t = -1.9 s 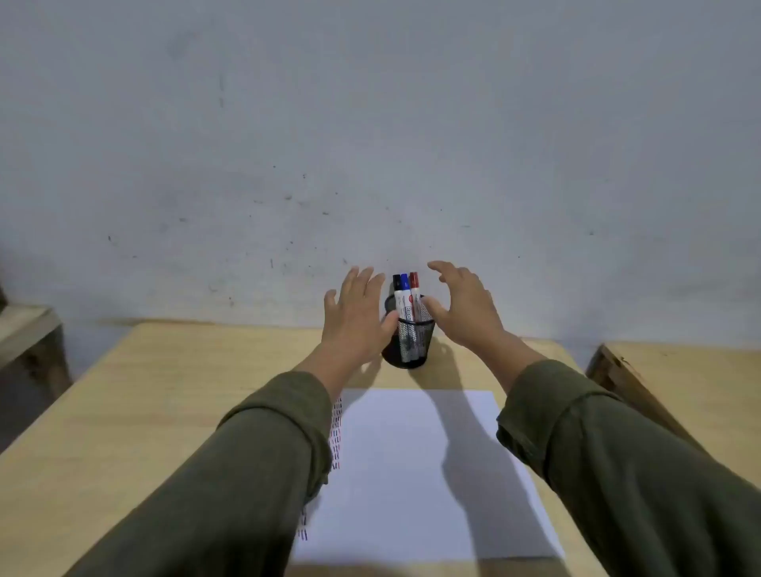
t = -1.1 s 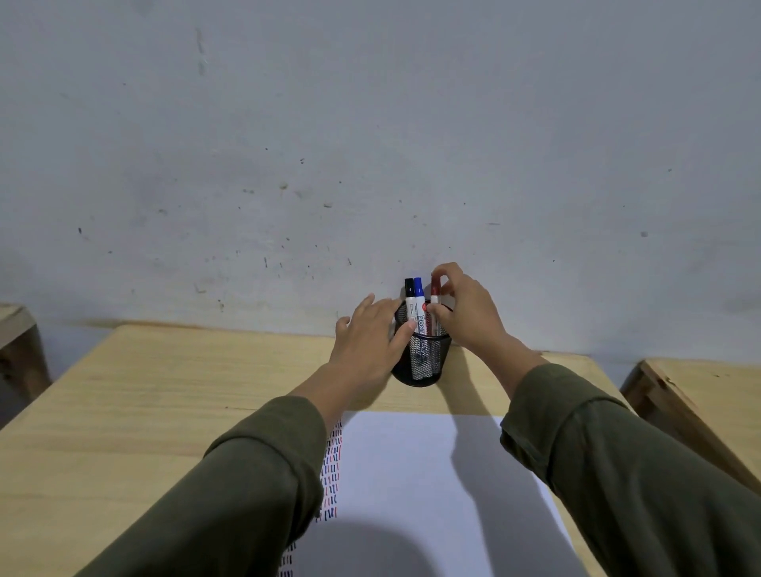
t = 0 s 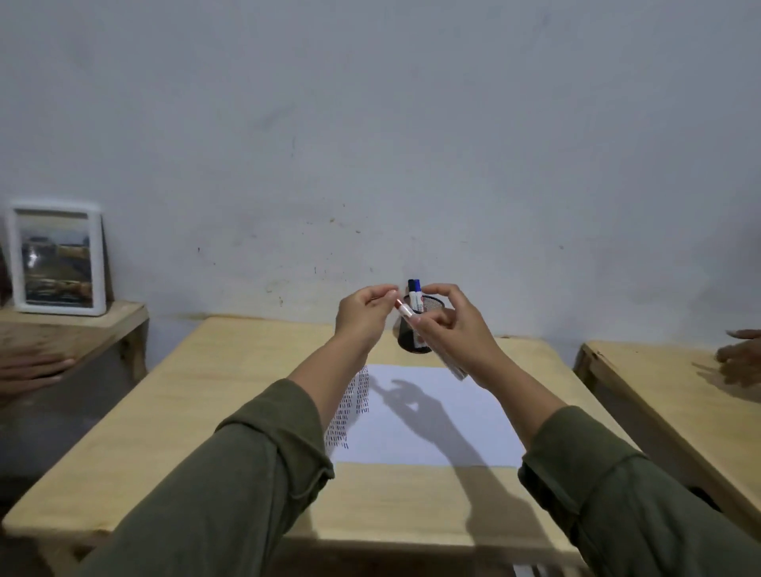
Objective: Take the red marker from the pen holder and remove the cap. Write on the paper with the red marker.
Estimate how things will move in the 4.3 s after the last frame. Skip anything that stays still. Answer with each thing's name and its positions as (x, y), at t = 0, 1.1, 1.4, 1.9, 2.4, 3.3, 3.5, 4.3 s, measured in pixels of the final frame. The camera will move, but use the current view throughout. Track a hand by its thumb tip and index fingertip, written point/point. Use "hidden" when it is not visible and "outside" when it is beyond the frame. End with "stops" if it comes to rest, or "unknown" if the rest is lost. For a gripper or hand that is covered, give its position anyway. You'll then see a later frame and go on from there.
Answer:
red marker: (430, 339) (418, 313) (408, 325) (395, 376) (390, 396) (389, 403) (390, 403) (397, 388)
red marker cap: (398, 303) (370, 299) (347, 305) (308, 381) (310, 389) (310, 392) (310, 392) (308, 381)
left hand: (395, 293)/(400, 288) (362, 292)/(376, 289) (340, 288)/(354, 298) (317, 379)/(314, 381) (318, 391)/(308, 377) (337, 422)/(293, 382) (339, 422)/(293, 383) (314, 381)/(323, 379)
right hand: (411, 317)/(421, 293) (407, 295)/(388, 301) (395, 316)/(376, 318) (376, 375)/(371, 371) (372, 397)/(368, 391) (373, 401)/(370, 403) (374, 402)/(370, 405) (378, 387)/(372, 383)

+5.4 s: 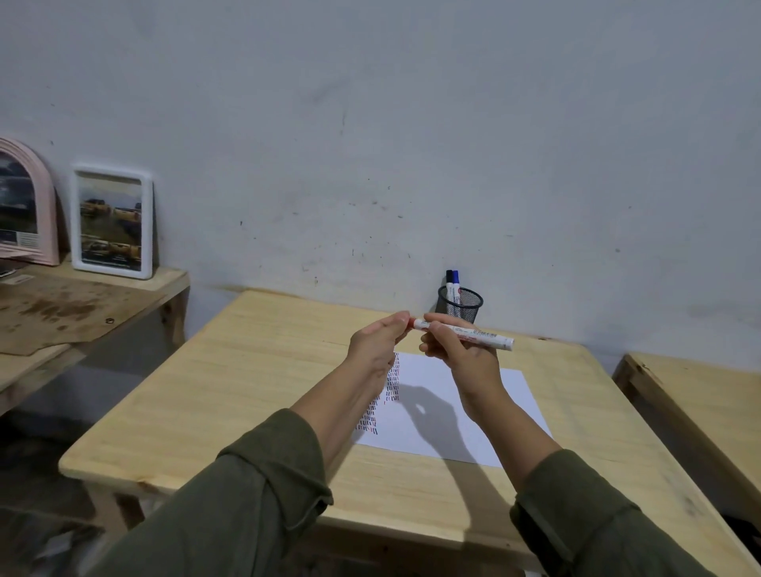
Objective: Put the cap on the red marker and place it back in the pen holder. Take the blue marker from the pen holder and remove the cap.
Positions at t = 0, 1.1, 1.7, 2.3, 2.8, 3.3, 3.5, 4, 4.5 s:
red marker: (461, 333) (489, 261) (467, 303) (462, 303) stops
blue marker: (457, 300) (457, 300) (457, 300) (460, 302) (475, 260) (495, 315) (480, 281) (499, 271) (486, 296)
red marker cap: (409, 322) (505, 231) (472, 277) (462, 276) (454, 276) stops
blue marker cap: (455, 276) (455, 276) (455, 276) (459, 277) (492, 224) (464, 267) (435, 255) (446, 246) (433, 275)
left hand: (406, 320)/(413, 316) (459, 287)/(443, 274) (457, 298)/(444, 282) (457, 298)/(443, 281) (451, 254)/(444, 249) (461, 255)/(465, 251) (435, 240)/(434, 245) (443, 244)/(454, 238) (428, 269)/(439, 268)
right hand: (431, 327)/(424, 320) (487, 264)/(511, 218) (467, 290)/(467, 269) (453, 283)/(457, 270) (480, 231)/(509, 205) (467, 272)/(473, 253) (497, 265)/(468, 263) (513, 248)/(488, 260) (481, 277)/(465, 285)

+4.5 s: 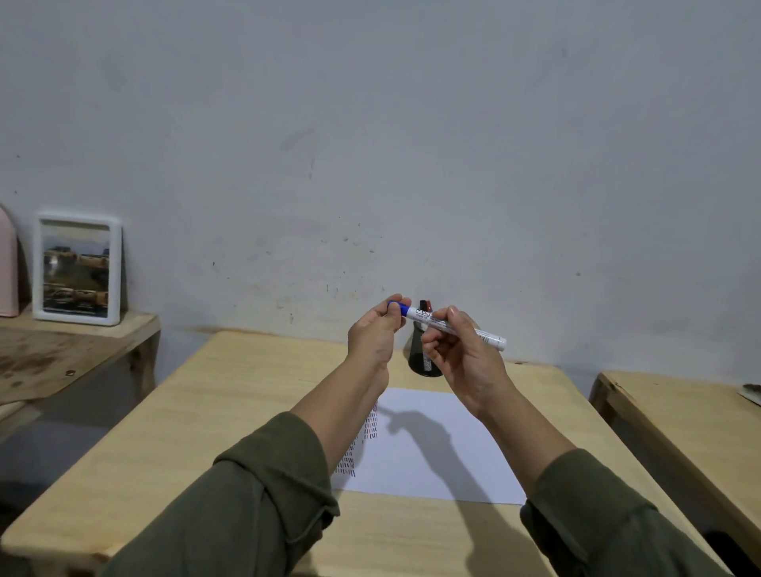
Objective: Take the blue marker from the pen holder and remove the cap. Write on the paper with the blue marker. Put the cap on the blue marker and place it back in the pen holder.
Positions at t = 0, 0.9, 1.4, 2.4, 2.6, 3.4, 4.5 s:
blue marker: (453, 327) (424, 402) (414, 420) (414, 422) (416, 420) (424, 375) (401, 368)
blue marker cap: (402, 309) (329, 412) (331, 416) (331, 416) (331, 415) (369, 372) (365, 351)
left hand: (397, 303)/(408, 301) (336, 413)/(335, 408) (349, 433)/(320, 398) (344, 428)/(324, 399) (338, 417)/(336, 403) (364, 370)/(366, 367) (364, 350)/(367, 344)
right hand: (447, 308)/(432, 317) (406, 387)/(397, 397) (391, 418)/(389, 420) (391, 420)/(387, 424) (394, 417)/(389, 419) (397, 375)/(390, 368) (408, 347)/(376, 351)

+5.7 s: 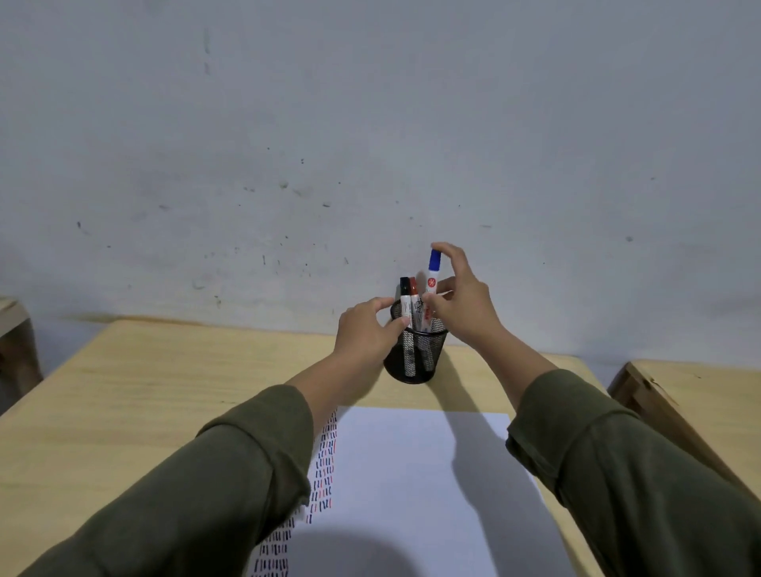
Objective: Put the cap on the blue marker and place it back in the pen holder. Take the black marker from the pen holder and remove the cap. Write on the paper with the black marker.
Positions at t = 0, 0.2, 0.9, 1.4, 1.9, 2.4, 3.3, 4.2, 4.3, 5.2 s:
blue marker: (430, 300) (422, 320) (417, 325) stops
black marker: (407, 326) (407, 326) (412, 327) (423, 298) (466, 406) (492, 408) (440, 427) (399, 492) (395, 498) (382, 489)
blue marker cap: (435, 259) (423, 281) (404, 291) stops
black marker cap: (405, 285) (405, 285) (410, 290) (433, 250) (418, 330) (378, 390) (304, 373) (246, 488) stops
left hand: (406, 314)/(391, 296) (405, 315)/(392, 298) (404, 316)/(389, 301) (396, 269)/(395, 263) (411, 292)/(423, 295) (374, 339)/(379, 362) (291, 348)/(310, 367) (273, 484)/(248, 459) (281, 489)/(246, 454) (280, 490)/(247, 453)
right hand: (427, 291)/(431, 247) (417, 304)/(417, 271) (405, 303)/(405, 278) (422, 263)/(448, 239) (422, 348)/(437, 340) (491, 373)/(452, 396) (412, 397)/(414, 421) (350, 493)/(350, 495) (345, 507)/(343, 508) (344, 509)/(339, 514)

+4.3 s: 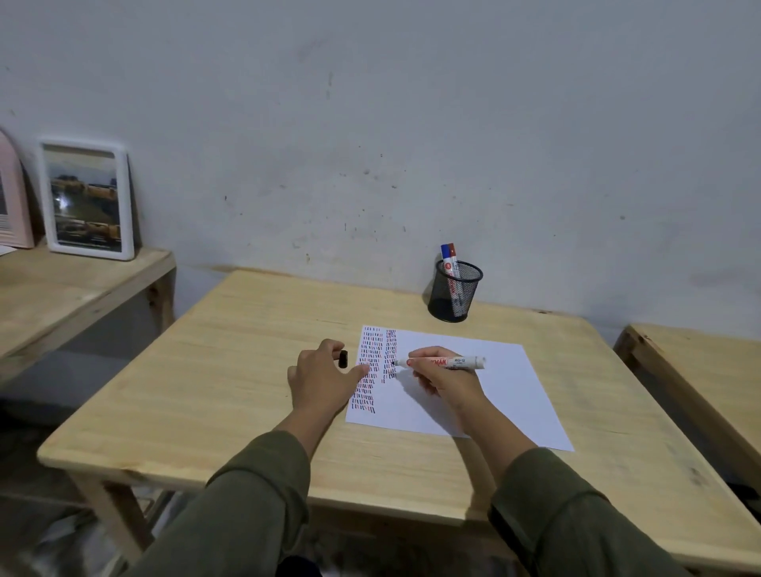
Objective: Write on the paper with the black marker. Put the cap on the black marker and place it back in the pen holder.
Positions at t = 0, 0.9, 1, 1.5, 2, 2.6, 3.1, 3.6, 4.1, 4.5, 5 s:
black marker: (441, 363) (431, 366) (432, 365) (445, 329) (451, 306) (456, 302) (447, 293) (463, 277) (488, 232) (462, 267) (447, 276)
black marker cap: (342, 358) (343, 359) (343, 359) (358, 335) (394, 307) (406, 299) (400, 284) (477, 234) (508, 203) (467, 236) (443, 247)
left hand: (366, 360)/(340, 342) (365, 361)/(341, 342) (357, 355)/(342, 342) (355, 323)/(358, 323) (387, 295)/(390, 308) (402, 284)/(402, 297) (396, 280)/(396, 278) (441, 249)/(439, 249) (450, 262)/(441, 253) (445, 269)/(437, 261) (443, 268)/(433, 263)
right hand: (410, 362)/(410, 361) (408, 369)/(404, 375) (408, 367)/(404, 373) (418, 324)/(411, 327) (423, 305)/(419, 304) (424, 299)/(415, 292) (442, 288)/(424, 280) (462, 271)/(470, 248) (491, 226)/(511, 186) (464, 256)/(461, 223) (464, 258)/(469, 222)

